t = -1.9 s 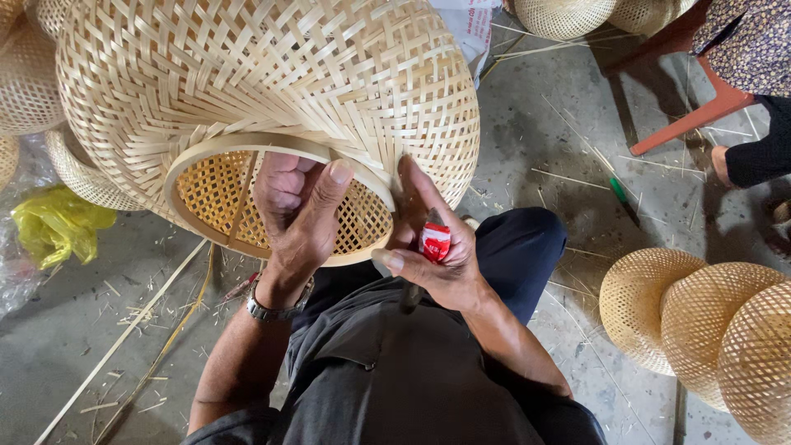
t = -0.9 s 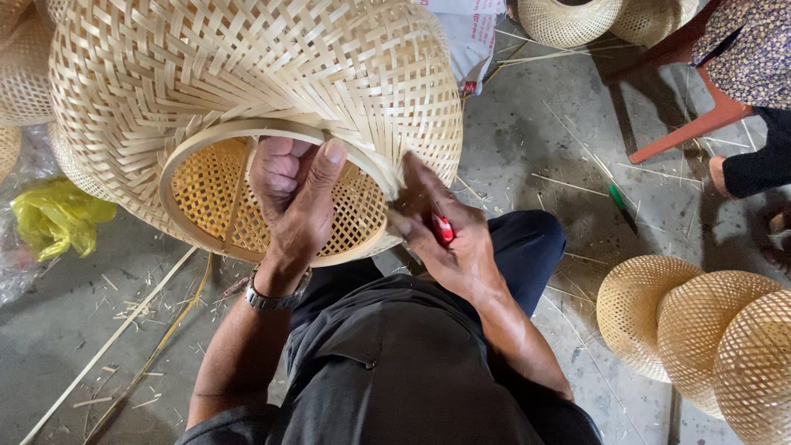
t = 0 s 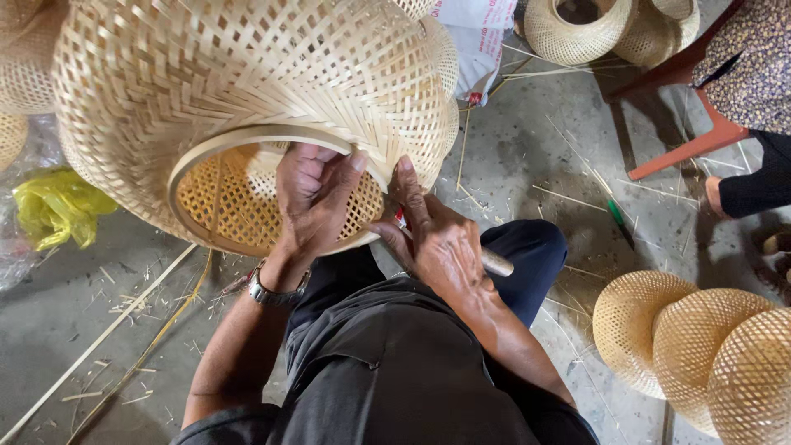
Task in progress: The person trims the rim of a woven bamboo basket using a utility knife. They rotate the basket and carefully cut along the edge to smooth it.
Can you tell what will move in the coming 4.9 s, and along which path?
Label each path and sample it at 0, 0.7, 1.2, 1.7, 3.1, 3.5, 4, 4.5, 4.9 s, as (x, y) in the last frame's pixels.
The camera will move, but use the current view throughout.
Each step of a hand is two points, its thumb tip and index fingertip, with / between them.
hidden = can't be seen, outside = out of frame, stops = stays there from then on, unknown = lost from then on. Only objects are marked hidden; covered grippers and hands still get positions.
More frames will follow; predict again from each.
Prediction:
large woven bamboo basket: (253, 114) (259, 124) (286, 135) (295, 144) (272, 124) (272, 122) (276, 143) (297, 156) (318, 126)
knife with red-wrapped blade: (433, 235) (470, 155) (458, 185) (458, 193) (478, 224) (482, 210) (454, 195) (460, 204) (460, 227)
left hand: (360, 159)/(354, 137) (381, 206)/(378, 181) (383, 218)/(379, 193) (326, 135)/(328, 145) (365, 131)/(371, 110) (376, 154)/(378, 152) (376, 189)/(369, 193) (233, 155)/(276, 132) (314, 129)/(331, 109)
right hand: (373, 230)/(410, 157) (416, 184)/(461, 92) (401, 188)/(447, 119) (405, 187)/(440, 130) (466, 202)/(473, 172) (437, 202)/(479, 150) (408, 202)/(437, 129) (417, 208)/(443, 143) (419, 222)/(452, 167)

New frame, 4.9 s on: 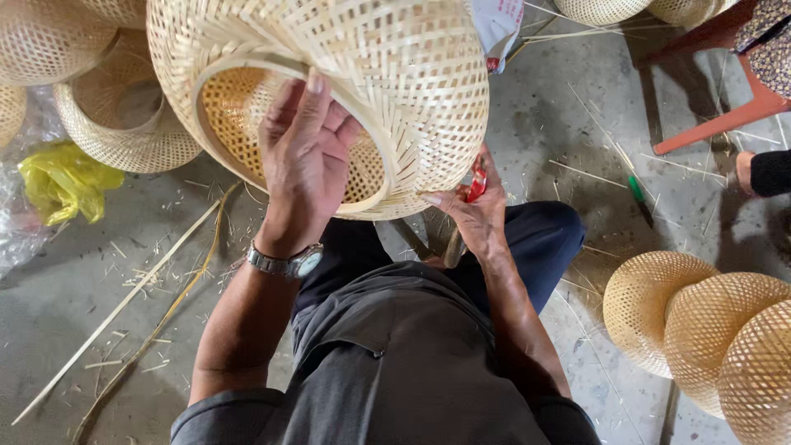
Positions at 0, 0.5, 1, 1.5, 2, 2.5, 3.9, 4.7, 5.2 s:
large woven bamboo basket: (319, 87) (310, 97) (321, 113) (330, 115) (340, 111) (336, 115) (299, 142) (302, 140) (306, 147)
knife with red-wrapped blade: (471, 200) (491, 191) (479, 179) (490, 195) (494, 211) (499, 203) (465, 204) stops
left hand: (311, 90)/(331, 67) (350, 114)/(358, 92) (371, 157)/(365, 125) (329, 164)/(346, 142) (320, 101)/(325, 88) (341, 107)/(347, 100) (370, 138)/(380, 115) (399, 191)/(369, 137) (406, 208)/(376, 136)
right hand: (428, 195)/(465, 135) (461, 182)/(490, 135) (424, 178)/(467, 114) (437, 188)/(471, 126) (461, 211)/(486, 153) (461, 206)/(487, 131) (439, 188)/(439, 162) (435, 180)/(435, 166) (443, 181)/(438, 167)

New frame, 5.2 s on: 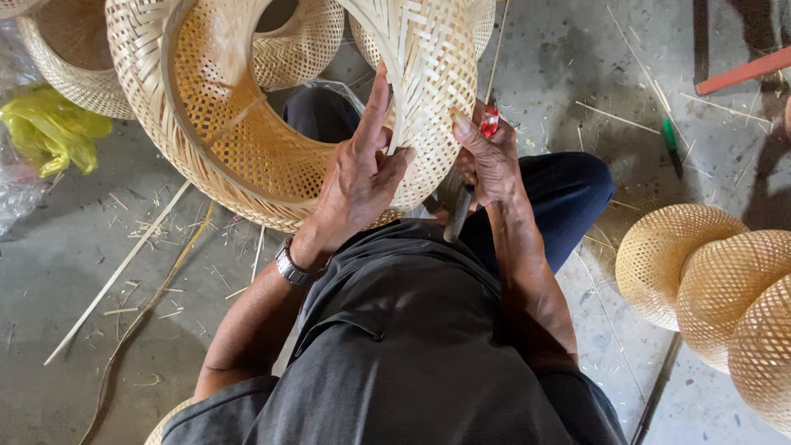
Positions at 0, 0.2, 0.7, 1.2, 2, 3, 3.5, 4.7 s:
large woven bamboo basket: (292, 77) (289, 78) (286, 71) (271, 63) (270, 57) (282, 53) stops
knife with red-wrapped blade: (480, 151) (479, 153) (487, 173) (514, 169) (458, 177) (460, 174) (464, 175) (489, 201)
left hand: (411, 154)/(374, 63) (411, 154)/(378, 71) (404, 155)/(378, 70) (409, 150)/(405, 107) (413, 151)/(408, 128) (416, 150)/(411, 132) (416, 149)/(414, 129) (393, 156)/(397, 145)
right hand: (457, 123)/(452, 103) (462, 126)/(453, 105) (497, 132)/(474, 124) (539, 137)/(522, 115) (444, 184)/(459, 145) (440, 182)/(457, 138) (439, 182)/(459, 135) (469, 207)/(484, 169)

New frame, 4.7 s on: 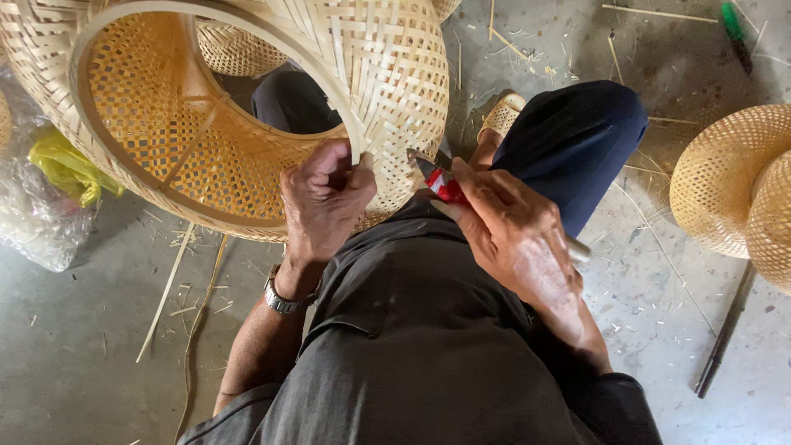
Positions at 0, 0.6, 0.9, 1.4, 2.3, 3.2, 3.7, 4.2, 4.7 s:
knife with red-wrapped blade: (470, 198) (447, 193) (439, 183) (443, 180) (445, 180) (445, 171) (447, 171) (459, 166) (437, 175)
left hand: (363, 163)/(366, 151) (366, 158)/(364, 152) (365, 157)/(365, 149) (369, 154)/(366, 153) (370, 154)/(370, 146) (375, 153)/(376, 145) (376, 154)/(377, 141) (375, 151)/(369, 154) (361, 139)/(361, 136)
right hand: (450, 207)/(458, 164) (435, 199)/(433, 152) (424, 189)/(424, 144) (422, 191)/(422, 143) (442, 193)/(432, 147) (425, 184)/(420, 134) (433, 178)/(423, 143) (426, 179)/(422, 143) (421, 169)/(402, 138)

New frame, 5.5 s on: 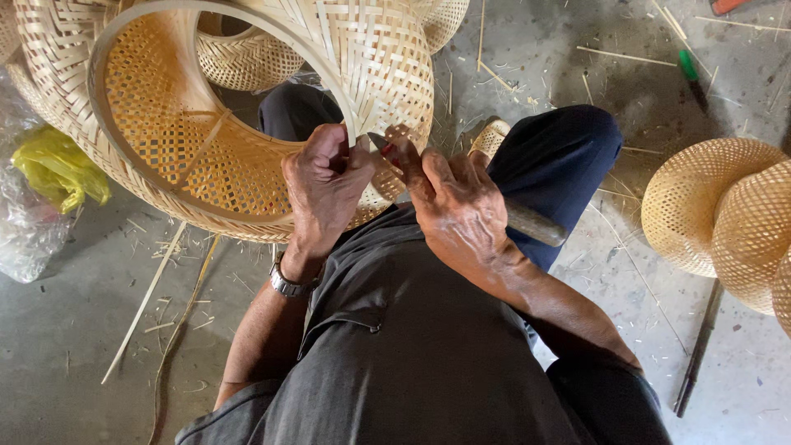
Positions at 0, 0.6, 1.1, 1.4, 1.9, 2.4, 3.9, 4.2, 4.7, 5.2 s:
large woven bamboo basket: (225, 82) (238, 81) (247, 86) (240, 85) (253, 82) (286, 80) (269, 64) (269, 64) (276, 67) (277, 66)
knife with red-wrapped blade: (439, 179) (456, 169) (458, 171) (472, 177) (492, 178) (492, 152) (462, 158) (482, 152) (479, 175) (446, 178)
left hand: (363, 144)/(361, 138) (348, 140)/(348, 139) (367, 157)/(366, 143) (382, 143)/(375, 131) (393, 151)/(394, 132) (355, 129)/(389, 126) (378, 142)/(354, 73) (384, 143)/(368, 78) (391, 148)/(376, 80) (391, 147)/(377, 86)
right hand: (421, 190)/(407, 144) (427, 168)/(452, 119) (412, 176)/(425, 116) (457, 149)/(453, 134) (493, 153)/(471, 149) (478, 137)/(471, 109) (431, 161)/(444, 120) (486, 143)/(481, 121) (462, 175)/(482, 137) (434, 184)/(444, 141)

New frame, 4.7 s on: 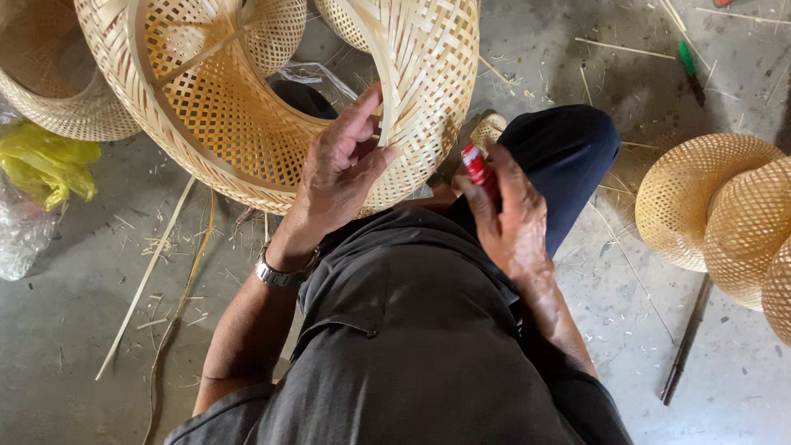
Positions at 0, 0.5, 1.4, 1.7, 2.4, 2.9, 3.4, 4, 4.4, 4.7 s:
large woven bamboo basket: (277, 64) (277, 63) (279, 65) (278, 68) (324, 77) (319, 79) (314, 79) (289, 73) (268, 71) (271, 73)
knife with red-wrapped blade: (484, 179) (452, 182) (452, 180) (454, 181) (521, 188) (491, 169) (491, 161) (484, 135) (477, 163) (471, 164)
left hand: (395, 151)/(381, 80) (395, 149)/(383, 86) (398, 154)/(392, 89) (398, 154)/(392, 91) (402, 157)/(391, 141) (393, 167)/(372, 162) (382, 163)/(374, 167) (387, 161)/(386, 106) (376, 151)/(369, 98) (341, 138)/(363, 100)
right hand: (467, 179)/(489, 140) (439, 188)/(451, 145) (436, 185)/(454, 139) (450, 188)/(455, 137) (467, 182)/(516, 134) (443, 192)/(464, 126) (445, 183)/(464, 120) (449, 138)/(462, 91) (487, 143)/(477, 113) (473, 148)/(456, 146)

